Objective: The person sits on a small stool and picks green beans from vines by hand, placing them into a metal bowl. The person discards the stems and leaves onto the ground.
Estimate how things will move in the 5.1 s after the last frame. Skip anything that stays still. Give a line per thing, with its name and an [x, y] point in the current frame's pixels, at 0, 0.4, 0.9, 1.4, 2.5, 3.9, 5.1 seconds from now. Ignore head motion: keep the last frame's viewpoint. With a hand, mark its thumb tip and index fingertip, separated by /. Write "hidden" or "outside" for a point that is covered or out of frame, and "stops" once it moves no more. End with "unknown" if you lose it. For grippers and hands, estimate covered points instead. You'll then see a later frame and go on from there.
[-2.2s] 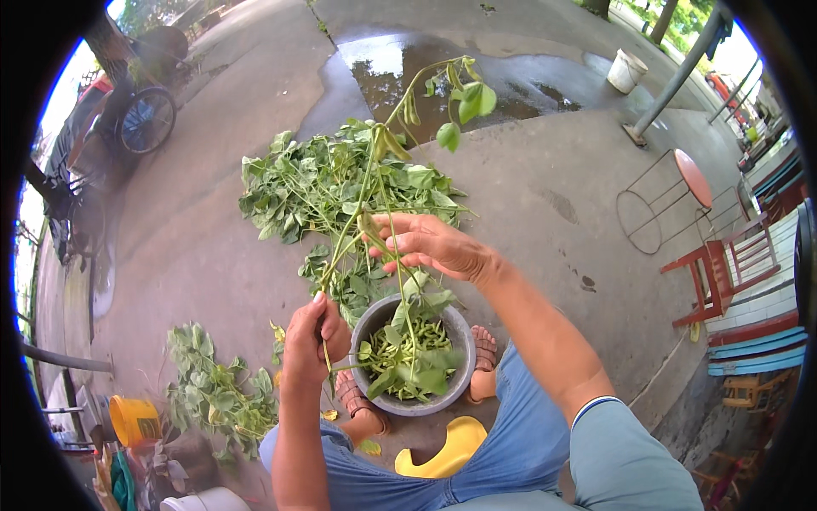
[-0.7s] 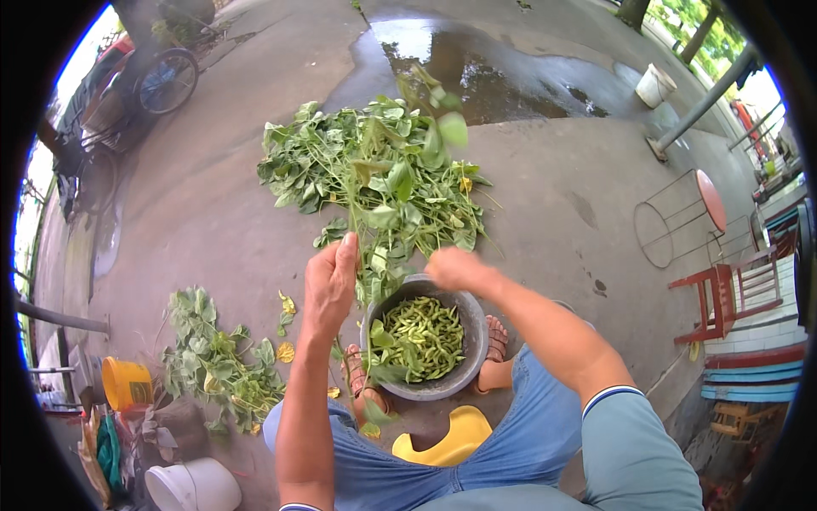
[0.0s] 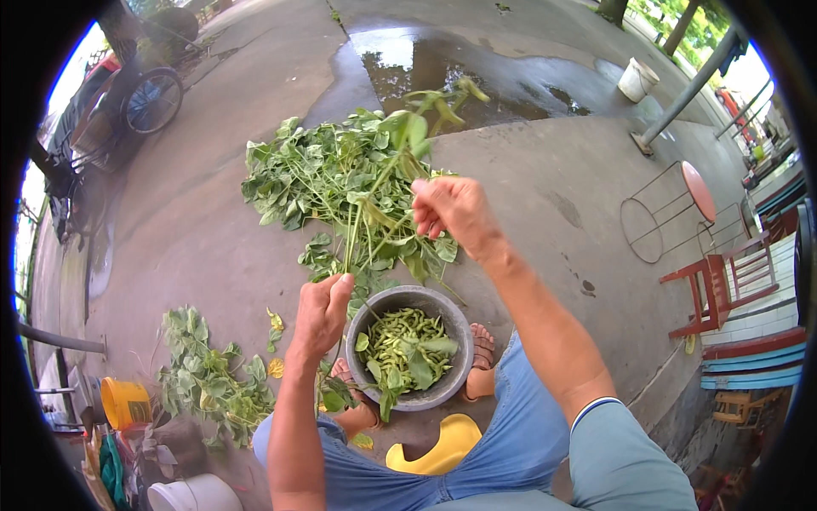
leafy bean stalk with pods: [370, 198] [406, 222] [393, 218] [366, 266] [402, 188] [332, 247] [383, 248]
left hand: [346, 277]/[336, 302] [367, 289]/[359, 303] [372, 263]/[352, 282] [339, 286]/[325, 302] [332, 271]/[329, 300] [304, 276]/[302, 284] [338, 280]/[336, 266]
right hand: [412, 191]/[414, 215] [391, 252]/[386, 260] [387, 227]/[402, 226] [441, 237]/[446, 239] [423, 180]/[400, 196] [400, 321]/[404, 320] [411, 206]/[416, 226]

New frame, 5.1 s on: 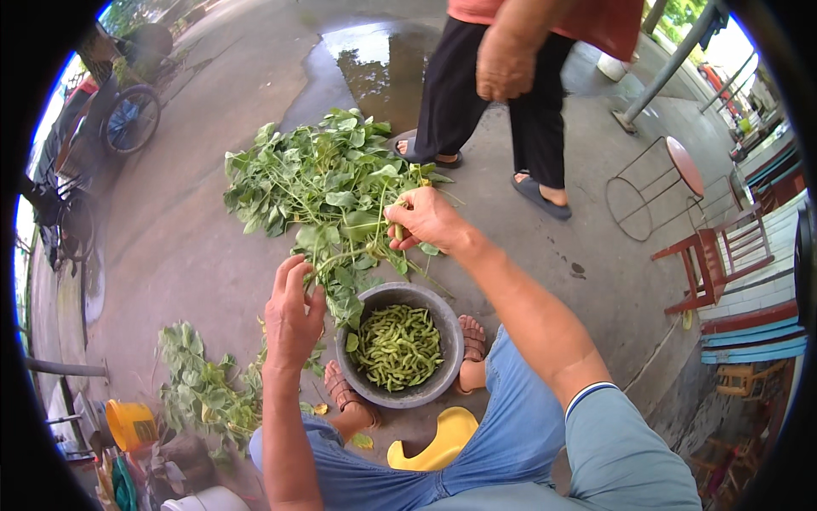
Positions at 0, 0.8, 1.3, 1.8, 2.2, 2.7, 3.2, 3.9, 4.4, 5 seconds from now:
leafy bean stalk with pods: [357, 249] [333, 263] [350, 267] [309, 263] [309, 266] [323, 290] [172, 347] [93, 285] [207, 147] hidden
left hand: [315, 285]/[312, 271] [295, 283]/[291, 284] [323, 290]/[306, 316] [292, 286]/[285, 321] [303, 288]/[299, 316] [307, 328]/[301, 333] [156, 373]/[155, 385] unknown
right hand: [382, 204]/[389, 224] [358, 227]/[361, 244] [382, 224]/[391, 225] [368, 261]/[357, 263] [320, 269]/[321, 263] [332, 289]/[337, 280] [392, 318]/[406, 320] [247, 343]/[239, 309] [341, 173]/[348, 177] [344, 221]/[348, 213]

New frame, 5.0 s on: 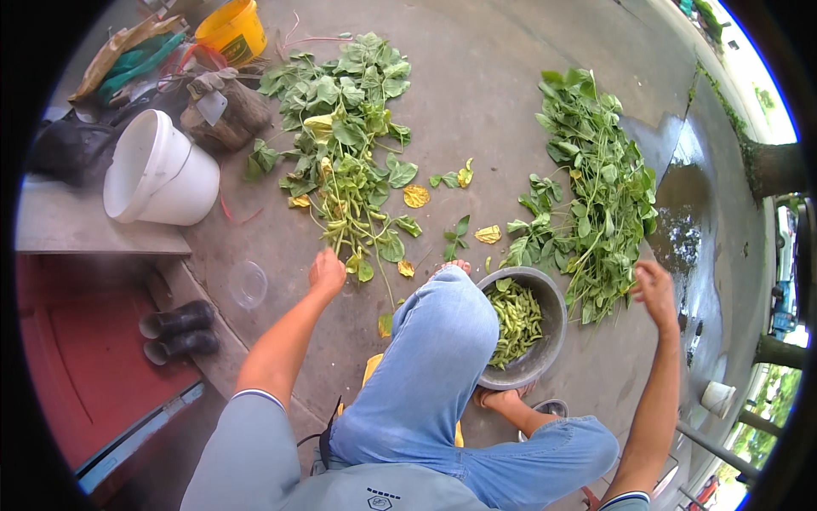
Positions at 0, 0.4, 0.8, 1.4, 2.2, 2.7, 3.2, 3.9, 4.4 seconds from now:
long bean stalk with broad leaves: [345, 198] [349, 213] [350, 208] [270, 113] hidden outside [650, 233] [652, 304] [642, 294]
left hand: [337, 256]/[333, 252] [388, 282]/[381, 285] [381, 274]/[379, 282] [202, 160]/[184, 217] unknown
right hand: [638, 271]/[637, 265] [593, 352]/[592, 349] [593, 358]/[592, 355] [587, 337]/[585, 334] [575, 335]/[574, 330] [578, 335]/[576, 330] [665, 311]/[649, 289] [656, 321]/[635, 333] [675, 323]/[668, 316]

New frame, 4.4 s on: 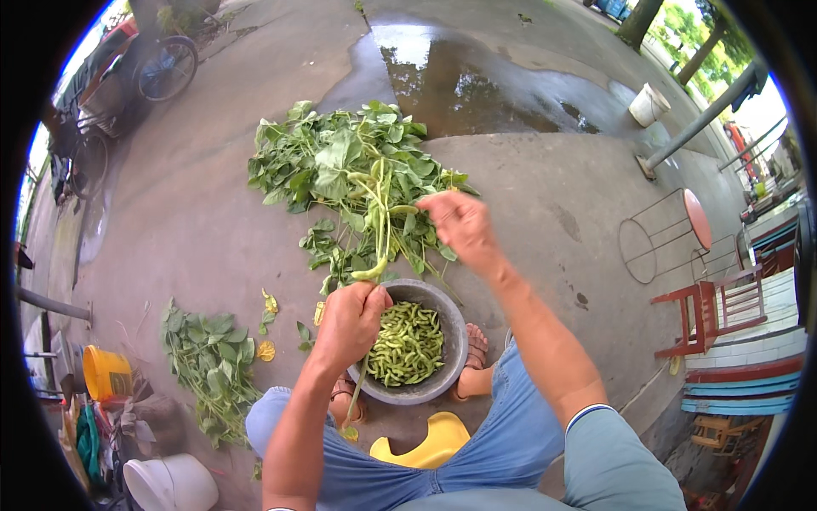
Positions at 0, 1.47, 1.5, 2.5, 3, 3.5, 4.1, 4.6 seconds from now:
long bean stalk with broad leaves: [382, 236] [414, 234] [414, 235] [354, 231] [381, 236] [385, 238] [392, 248] [376, 259]
left hand: [381, 288]/[384, 307] [400, 318]/[388, 326] [402, 317]/[390, 325] [350, 269]/[353, 304] [370, 278]/[370, 312] [370, 285]/[368, 322] [388, 299]/[393, 314] [379, 275]/[370, 301]
right hand: [437, 202]/[427, 207] [417, 235]/[424, 233] [415, 236]/[422, 235] [421, 245]/[413, 252] [381, 254]/[377, 247] [402, 222]/[394, 206] [389, 230]/[403, 231] [393, 261]/[400, 264]

